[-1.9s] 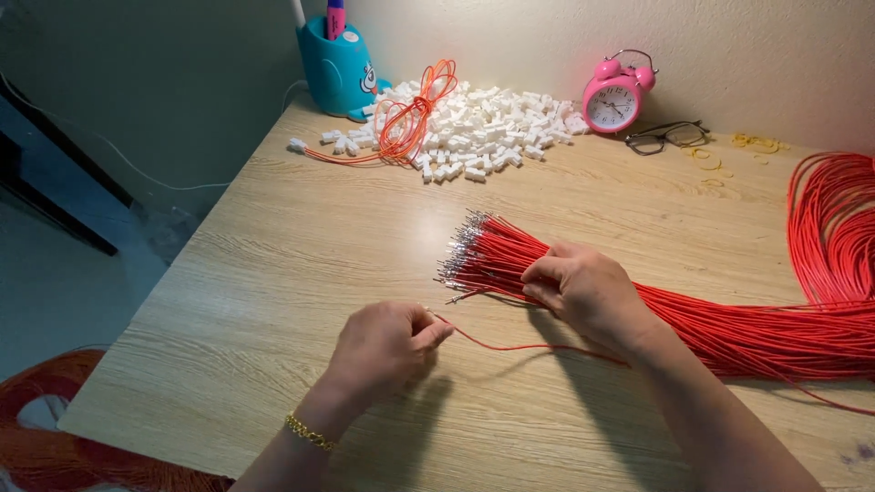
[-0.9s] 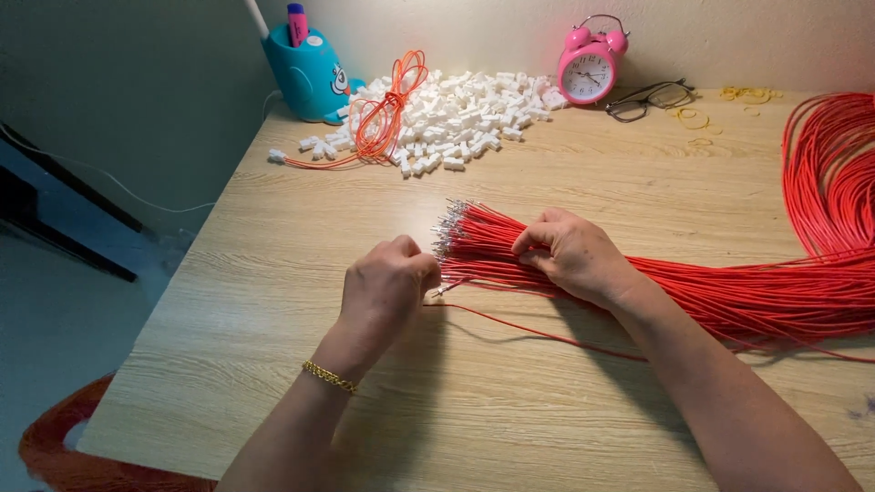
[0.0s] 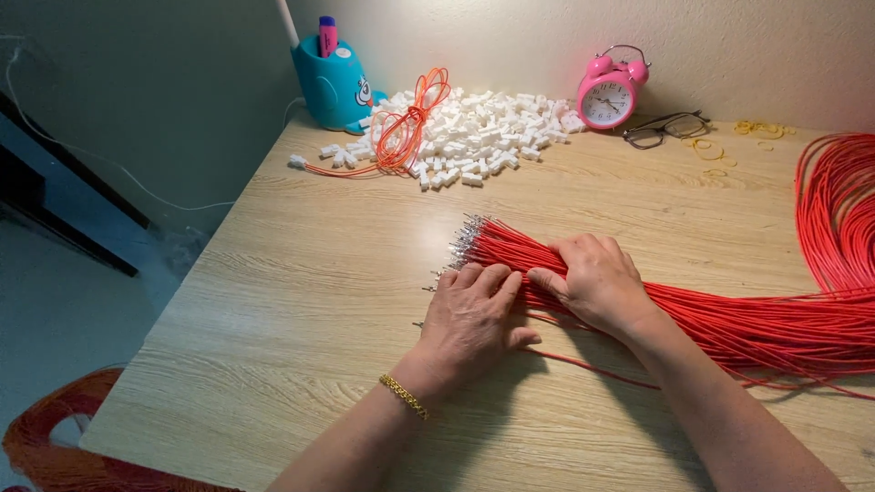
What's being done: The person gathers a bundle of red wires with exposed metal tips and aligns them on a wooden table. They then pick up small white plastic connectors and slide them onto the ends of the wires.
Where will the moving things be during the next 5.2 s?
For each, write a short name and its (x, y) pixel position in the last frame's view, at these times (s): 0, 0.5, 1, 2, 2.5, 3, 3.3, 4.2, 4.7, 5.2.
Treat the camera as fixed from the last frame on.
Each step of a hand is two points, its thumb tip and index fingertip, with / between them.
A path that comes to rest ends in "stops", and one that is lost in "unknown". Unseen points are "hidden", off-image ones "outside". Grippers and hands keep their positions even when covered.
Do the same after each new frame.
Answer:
large bundle of red wires: (688, 318) (692, 327) (709, 328) (699, 329) (734, 364) (772, 369) (769, 361) (755, 362) (776, 348) (768, 340)
left hand: (537, 332)/(520, 274) (538, 342)/(514, 294) (462, 277)/(456, 259) (523, 403)/(515, 388) (555, 338)/(536, 322) (569, 323)/(572, 311) (556, 317)/(538, 303) (545, 324)/(521, 310) (539, 241)/(551, 243) (543, 276)/(527, 251)
right hand: (531, 269)/(549, 248) (531, 260)/(548, 271) (556, 237)/(551, 254) (526, 302)/(553, 257) (526, 315)/(559, 338) (542, 319)/(532, 328) (540, 309)/(531, 309) (557, 329)/(540, 308) (561, 253)/(550, 248) (583, 220)/(576, 226)

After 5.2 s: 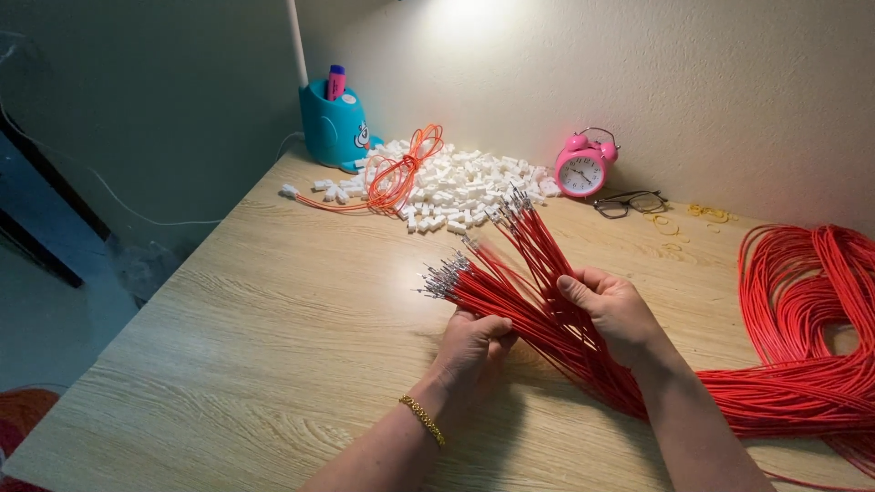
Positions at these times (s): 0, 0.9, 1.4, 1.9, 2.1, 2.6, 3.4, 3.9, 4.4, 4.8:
large bundle of red wires: (718, 402) (698, 401) (703, 403) (706, 405) (707, 404) (710, 404) (710, 405) (710, 404) (726, 406) (718, 408)
left hand: (518, 325)/(504, 300) (523, 313)/(517, 287) (535, 314)/(527, 301) (494, 288)/(444, 280) (484, 285)/(454, 272) (490, 295)/(458, 274) (492, 282)/(478, 266) (473, 275)/(464, 273) (418, 252)/(418, 250) (434, 269)/(438, 255)
right hand: (559, 276)/(551, 281) (515, 305)/(519, 288) (513, 339)/(516, 330) (516, 322)/(526, 312) (515, 326)/(525, 313) (514, 340)/(519, 308) (517, 338)/(519, 301) (514, 343)/(516, 300) (534, 330)/(536, 300) (526, 344)/(521, 312)

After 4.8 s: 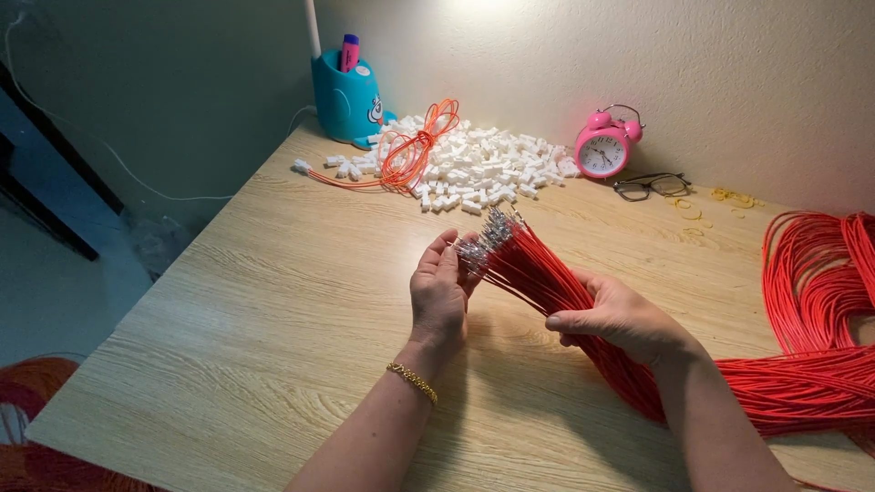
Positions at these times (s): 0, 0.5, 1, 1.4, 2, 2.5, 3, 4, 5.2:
large bundle of red wires: (741, 395) (735, 394) (733, 392) (736, 393) (731, 394) (803, 397) (758, 397) (753, 394) (735, 382)
left hand: (448, 248)/(452, 233) (458, 251)/(464, 229) (394, 222)/(423, 207) (415, 221)/(458, 213) (416, 226)/(403, 228) (521, 285)/(525, 272) (506, 351)/(507, 339) (552, 361)/(546, 352) (498, 343)/(477, 245)
right hand: (542, 326)/(537, 293) (537, 338)/(530, 300) (539, 343)/(526, 305) (541, 348)/(522, 309) (558, 322)/(539, 290) (553, 343)/(537, 298) (550, 321)/(536, 291) (630, 420)/(640, 372) (601, 304)/(588, 292)

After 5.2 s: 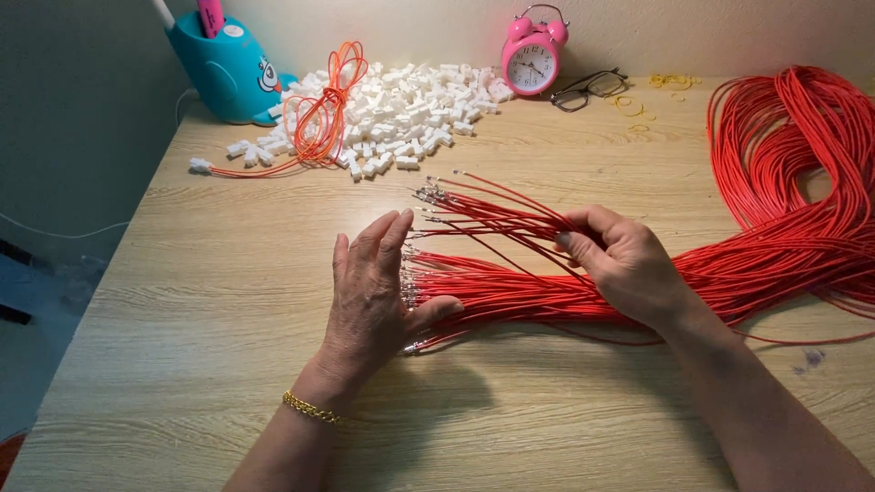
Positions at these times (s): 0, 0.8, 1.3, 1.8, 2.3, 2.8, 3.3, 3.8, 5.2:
large bundle of red wires: (704, 283) (673, 291) (677, 289) (667, 291) stops
small bunch of red wires: hidden hidden (484, 226) (489, 187) (505, 169) (552, 132) (542, 135) (527, 150) (496, 174)
pile of white plastic connectors: (390, 115) (390, 115) (390, 115) (390, 115) (390, 115) (390, 115) (395, 110) (367, 121) (364, 131)
left hand: (462, 308)/(411, 211) (420, 273)/(420, 228) (440, 298)/(395, 217) (415, 219)/(407, 188) (409, 160)/(412, 157) (507, 123)/(503, 88) (494, 109)/(487, 96) (428, 181)/(426, 164) (440, 168)/(424, 158)
right hand: (558, 238)/(542, 229) (501, 271)/(503, 253) (480, 233)/(483, 250) (472, 190)/(481, 203) (493, 161)/(490, 174) (534, 135)/(544, 156) (531, 134)/(521, 143) (519, 143)/(508, 148) (486, 168)/(485, 185)

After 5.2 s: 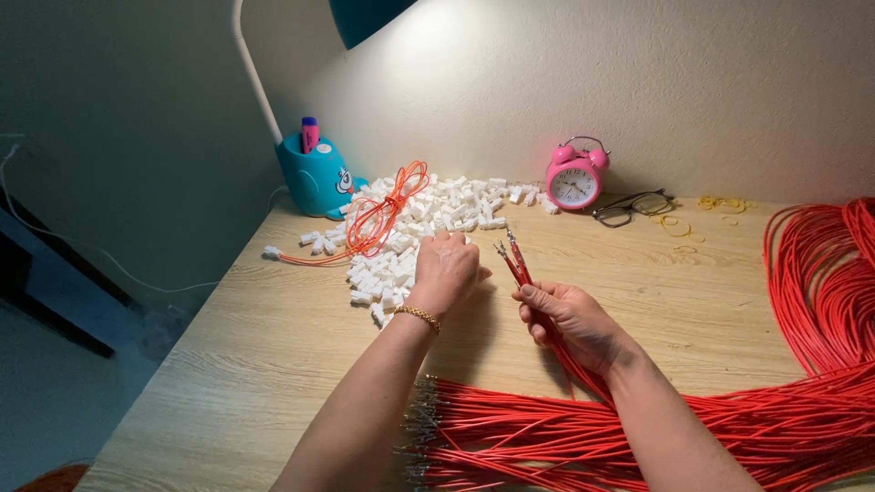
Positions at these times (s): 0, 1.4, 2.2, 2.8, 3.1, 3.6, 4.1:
left hand: (481, 273)/(468, 262) (500, 294)/(498, 296) (488, 293)/(491, 280) (483, 290)/(492, 281) (487, 290)/(494, 281) (500, 304)/(506, 282) (487, 294)/(484, 278)
right hand: (520, 284)/(518, 299) (507, 308)/(515, 312) (524, 305)/(535, 316) (523, 308)/(537, 315) (522, 307)/(536, 315) stops

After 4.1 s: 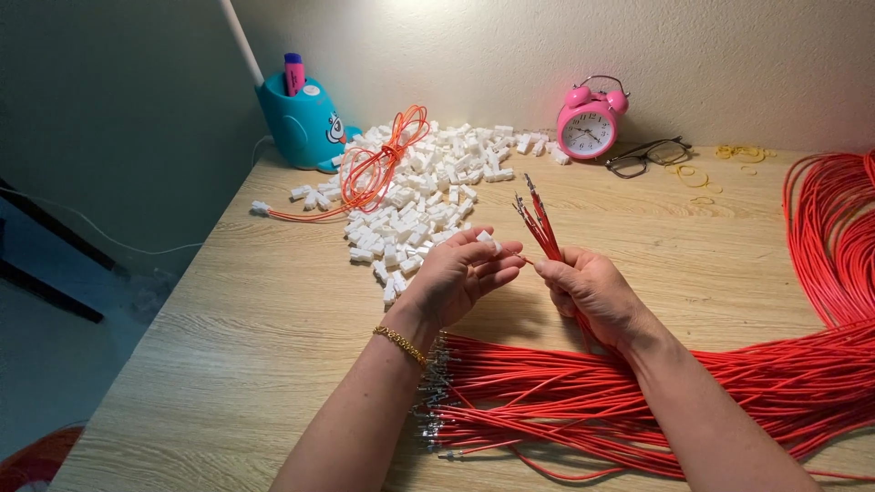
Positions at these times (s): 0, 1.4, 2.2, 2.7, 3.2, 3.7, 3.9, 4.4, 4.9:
small bunch of red wires: (552, 251) (554, 252) (554, 252) (557, 254) (553, 257) (552, 258) (553, 259) (553, 248) (551, 223)
small white plastic connector: (488, 241) (498, 248) (500, 250) (505, 255) (506, 260) (512, 263) (514, 265) (517, 246) (518, 239)
left hand: (498, 247)/(494, 231) (489, 241)/(490, 233) (494, 244)/(492, 237) (500, 248)/(495, 242) (502, 256)/(498, 245) (507, 261)/(503, 252) (512, 263)/(507, 255) (527, 424)/(534, 326) (533, 365)/(543, 339)
right hand: (530, 264)/(546, 272) (534, 267)/(549, 274) (529, 270)/(543, 274) (533, 272)/(544, 273) (528, 273)/(539, 274) (528, 277)/(534, 276) (528, 276)/(536, 276) (534, 258)/(543, 270) (539, 230)/(536, 241)

